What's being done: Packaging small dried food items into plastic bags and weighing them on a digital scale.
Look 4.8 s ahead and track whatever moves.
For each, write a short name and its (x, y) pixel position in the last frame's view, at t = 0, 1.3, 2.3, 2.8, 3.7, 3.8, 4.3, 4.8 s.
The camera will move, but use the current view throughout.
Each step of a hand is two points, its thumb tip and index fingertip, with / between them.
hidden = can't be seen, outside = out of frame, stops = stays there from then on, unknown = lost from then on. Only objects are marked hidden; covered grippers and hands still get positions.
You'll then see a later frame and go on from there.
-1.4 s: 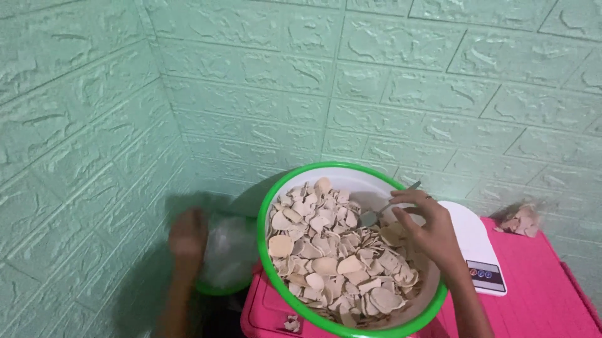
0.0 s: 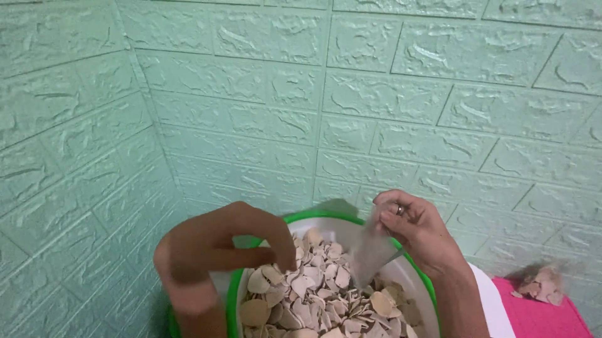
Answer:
small clear plastic bag: (373, 246) (312, 250) (354, 254) (341, 242) (318, 224) (319, 225) stops
metal spoon: (388, 261) (388, 261) (388, 261) (388, 261) (388, 261) (388, 261) (366, 253) (372, 246)
left hand: (282, 259)/(297, 267) (321, 213)/(318, 228) (336, 260)/(356, 252) (312, 283)/(339, 249) (299, 246)/(316, 223) (300, 248)/(316, 224) (304, 249)/(319, 218) (306, 248)/(322, 213)
right hand: (383, 215)/(375, 203) (328, 253)/(322, 229) (317, 284)/(318, 281) (331, 278)/(306, 266) (409, 237)/(408, 224) (408, 245)/(407, 238) (363, 241)/(360, 243) (372, 237)/(367, 241)

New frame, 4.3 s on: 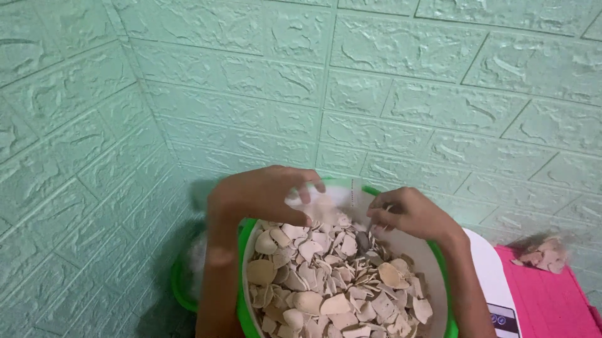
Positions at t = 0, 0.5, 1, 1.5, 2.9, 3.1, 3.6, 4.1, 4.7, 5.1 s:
small clear plastic bag: (327, 201) (328, 202) (327, 201) (327, 198) (319, 190) (319, 189) (324, 192) (323, 176) (298, 125) (296, 110)
metal spoon: (373, 225) (378, 218) (380, 222) (378, 223) (381, 211) (393, 198) (388, 182) (429, 163) (386, 211) (385, 218)
left hand: (310, 224)/(325, 190) (312, 223)/(329, 184) (312, 222)/(324, 188) (312, 222)/(326, 184) (310, 214)/(315, 190) (302, 210)/(310, 190) (312, 213)/(320, 190) (317, 199)/(335, 177) (284, 116)/(296, 127) (311, 147)/(302, 119)
right hand: (371, 214)/(368, 216) (380, 209)/(374, 213) (380, 206)/(375, 220) (378, 208)/(374, 222) (392, 193)/(385, 205) (421, 182)/(412, 183) (416, 169)/(400, 178) (468, 162)/(453, 164) (396, 205)/(385, 200) (390, 204)/(385, 210)

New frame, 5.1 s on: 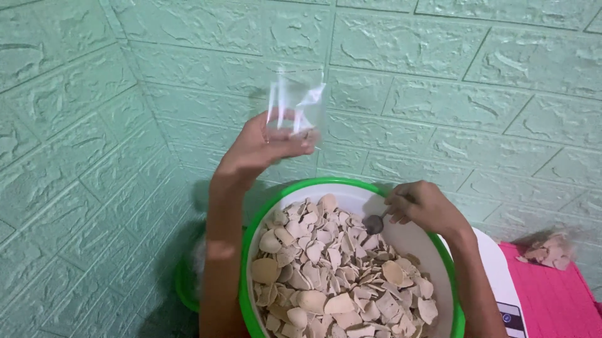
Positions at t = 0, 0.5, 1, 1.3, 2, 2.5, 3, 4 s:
small clear plastic bag: (295, 108) (294, 105) (297, 107) (303, 117) (314, 128) (316, 136) (327, 181) (343, 185)
metal spoon: (386, 214) (383, 219) (382, 222) (382, 222) (383, 222) (382, 226) (403, 186) (421, 206)
left hand: (311, 145)/(302, 117) (305, 128)/(308, 115) (309, 135)/(310, 121) (305, 140)/(309, 125) (318, 151)/(316, 134) (319, 160)/(317, 139) (310, 204)/(322, 196) (321, 196)/(333, 181)
right hand: (391, 201)/(386, 206) (387, 204)/(383, 210) (381, 209)/(378, 225) (379, 208)/(377, 226) (383, 203)/(381, 221) (381, 205)/(378, 222) (427, 173)/(413, 177) (426, 197)/(419, 202)

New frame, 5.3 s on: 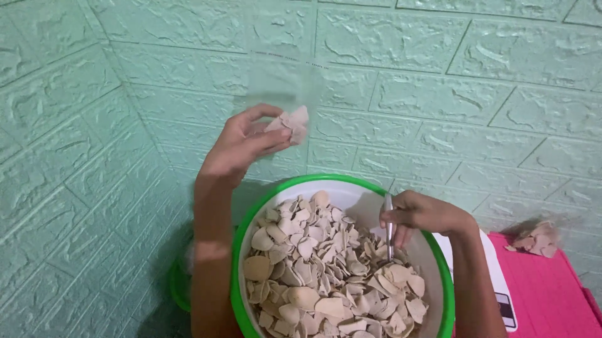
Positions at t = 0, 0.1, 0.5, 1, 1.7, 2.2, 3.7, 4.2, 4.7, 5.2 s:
small clear plastic bag: (286, 103) (291, 107) (313, 133) (330, 192) (327, 188) (316, 119) (284, 107) (286, 109) (288, 110) (296, 118)
metal spoon: (389, 235) (390, 233) (386, 218) (402, 192) (379, 169) (459, 138) (377, 223) (376, 227) (376, 245) (381, 238)
left hand: (289, 134)/(286, 118) (288, 137)/(291, 123) (303, 164)/(306, 146) (302, 215)/(314, 205) (306, 208)/(318, 195) (306, 159)/(312, 128) (302, 137)/(302, 117) (299, 138)/(302, 118) (301, 139)/(303, 120) (307, 160)/(311, 119)
right hand: (378, 217)/(391, 230) (379, 212)/(388, 226) (385, 195)/(377, 202) (421, 168)/(416, 177) (409, 158)/(395, 162) (516, 139)/(497, 138) (370, 210)/(379, 229) (365, 206)/(383, 229) (368, 227)/(389, 248) (377, 212)/(372, 219)

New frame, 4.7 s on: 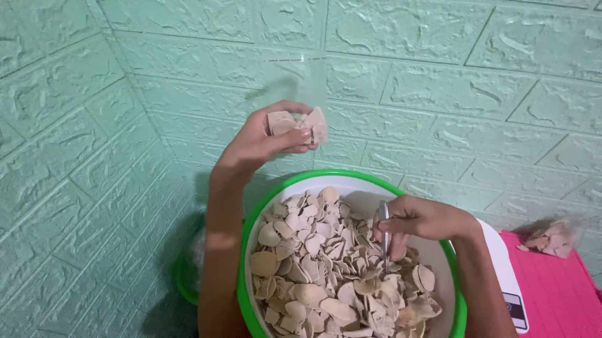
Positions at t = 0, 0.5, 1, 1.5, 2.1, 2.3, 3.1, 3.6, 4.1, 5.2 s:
small clear plastic bag: (296, 103) (305, 112) (326, 181) (323, 195) (336, 190) (339, 189) (289, 105) (288, 104) (286, 104) (306, 120)
metal spoon: (385, 244) (390, 236) (413, 203) (418, 174) (395, 172) (397, 173) (461, 151) (399, 192) (392, 207) (385, 234)
left hand: (310, 134)/(312, 113) (316, 156)/(320, 112) (309, 202)/(332, 195) (304, 218)/(324, 209) (315, 212)/(332, 209) (317, 212)/(336, 205) (306, 126)/(299, 108) (304, 129)/(302, 111) (306, 125)/(299, 115) (318, 142)/(317, 127)
right hand: (377, 225)/(398, 247) (387, 209)/(381, 216) (429, 175)/(427, 177) (452, 159)/(447, 161) (432, 166)/(429, 159) (439, 166)/(434, 159) (508, 145)/(510, 139) (408, 183)/(401, 188) (395, 180)/(393, 194) (369, 211)/(392, 233)

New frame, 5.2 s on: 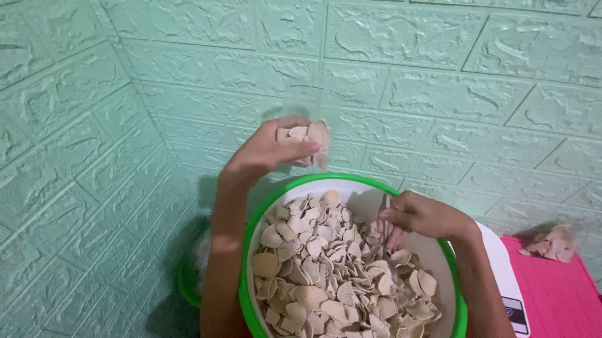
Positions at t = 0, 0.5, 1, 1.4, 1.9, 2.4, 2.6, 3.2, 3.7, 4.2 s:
small clear plastic bag: (306, 125) (315, 138) (326, 184) (328, 196) (334, 197) (310, 128) (269, 97) (309, 124) stops
metal spoon: (385, 237) (386, 232) (394, 195) (411, 177) (386, 172) (431, 172) (401, 203) (393, 221) stops
left hand: (318, 146)/(317, 131) (319, 167)/(322, 143) (312, 212)/(325, 190) (308, 213)/(325, 204) (312, 216)/(324, 206) (319, 161)/(319, 147) (291, 112)/(286, 101) (328, 152)/(320, 139) stops
right hand: (369, 214)/(391, 236) (379, 206)/(383, 221) (407, 169)/(398, 175) (436, 153)/(429, 157) (426, 169)/(414, 161) (462, 159)/(452, 156) (408, 188)/(400, 181) (392, 194)/(386, 200) (384, 196)/(385, 218) (376, 206)/(392, 239)

